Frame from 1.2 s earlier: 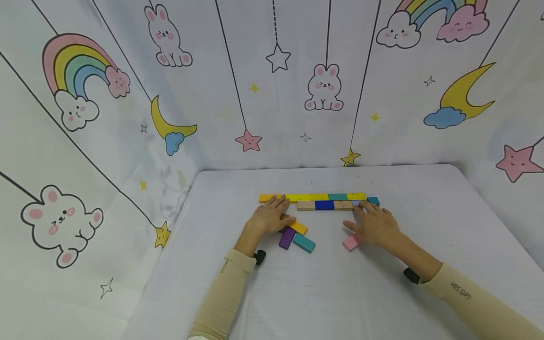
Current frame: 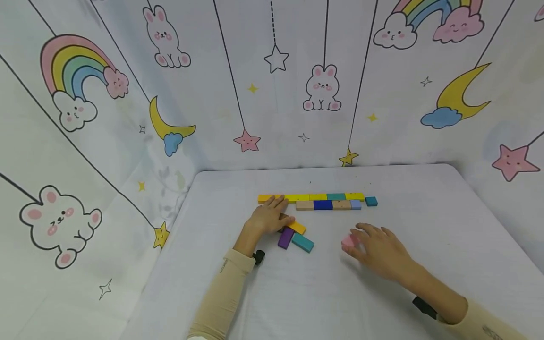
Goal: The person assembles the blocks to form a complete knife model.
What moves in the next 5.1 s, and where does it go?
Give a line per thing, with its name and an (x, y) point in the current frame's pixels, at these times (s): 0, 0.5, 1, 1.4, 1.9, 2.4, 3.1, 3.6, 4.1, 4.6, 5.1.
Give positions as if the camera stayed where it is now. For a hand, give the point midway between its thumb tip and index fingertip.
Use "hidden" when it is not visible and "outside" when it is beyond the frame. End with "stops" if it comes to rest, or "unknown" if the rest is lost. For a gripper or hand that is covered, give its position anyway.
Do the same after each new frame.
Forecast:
pink block: (350, 242) (350, 241) (349, 240) (344, 236) (339, 234) (333, 231) (325, 230) (321, 228) (316, 225) (313, 222) (311, 220)
right hand: (350, 243) (352, 254) (349, 257) (343, 258) (337, 256) (332, 253) (324, 250) (320, 248) (316, 244) (312, 242) (310, 240)

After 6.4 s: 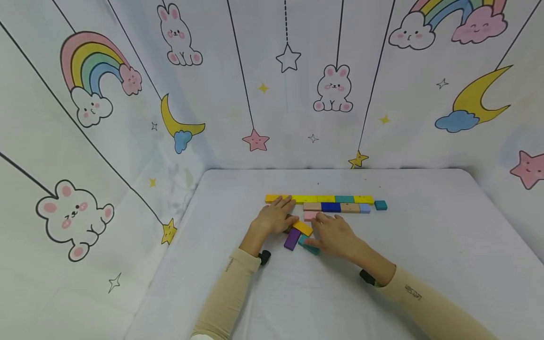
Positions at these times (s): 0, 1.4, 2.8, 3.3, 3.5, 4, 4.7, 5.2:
teal rectangular block: (309, 245) (309, 245) (309, 244) (310, 243) (314, 243) (319, 242) (327, 240) (331, 235)
right hand: (311, 235) (309, 234) (305, 260) (308, 263) (311, 263) (316, 264) (323, 261) (327, 256)

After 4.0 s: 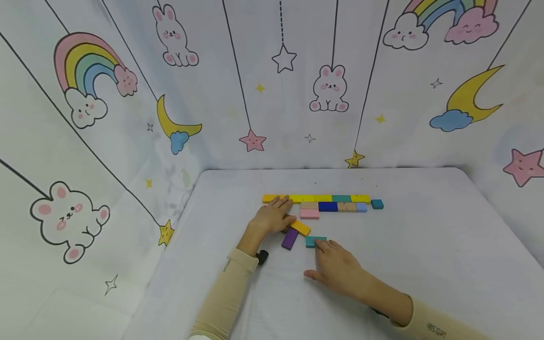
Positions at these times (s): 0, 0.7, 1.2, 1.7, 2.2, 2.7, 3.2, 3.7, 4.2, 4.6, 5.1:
teal rectangular block: (316, 242) (324, 240) (327, 234) (328, 232) (329, 229) (329, 226) (329, 227) (329, 226) (330, 223) (330, 222) (329, 217)
right hand: (313, 263) (320, 261) (323, 255) (324, 252) (325, 249) (325, 246) (326, 244) (325, 244) (325, 242) (325, 240) (325, 236)

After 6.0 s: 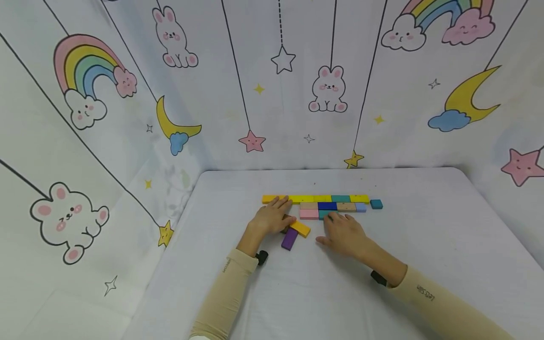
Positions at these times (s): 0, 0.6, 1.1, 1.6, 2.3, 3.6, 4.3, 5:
orange-yellow block: (301, 229) (301, 229) (301, 229) (301, 229) (304, 228) (321, 230) (333, 231) (344, 230)
right hand: (324, 232) (323, 231) (320, 234) (306, 248) (310, 248) (329, 251) (343, 248) (353, 245)

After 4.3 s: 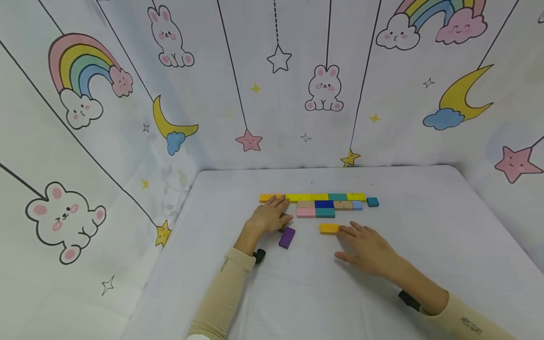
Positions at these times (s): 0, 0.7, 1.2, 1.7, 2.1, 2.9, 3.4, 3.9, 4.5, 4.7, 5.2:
orange-yellow block: (330, 229) (341, 228) (346, 225) (348, 222) (347, 217) (345, 213) stops
right hand: (339, 245) (350, 243) (354, 241) (356, 237) (355, 232) (352, 228) (352, 227) (349, 226) (327, 229) (317, 233) (297, 245)

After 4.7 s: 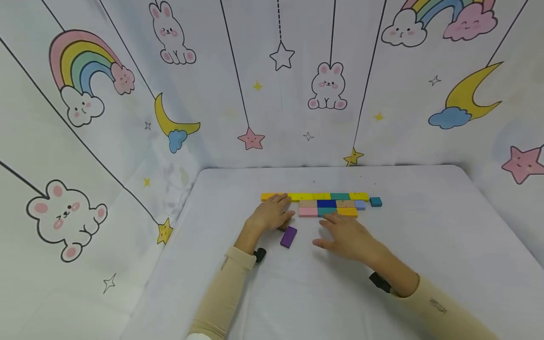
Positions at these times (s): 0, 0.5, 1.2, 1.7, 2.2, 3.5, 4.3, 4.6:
purple block: (289, 237) (289, 237) (286, 236) (291, 234) (297, 233) (308, 221) stops
right hand: (319, 233) (299, 244) (293, 252) (297, 253) (301, 253) (308, 242) stops

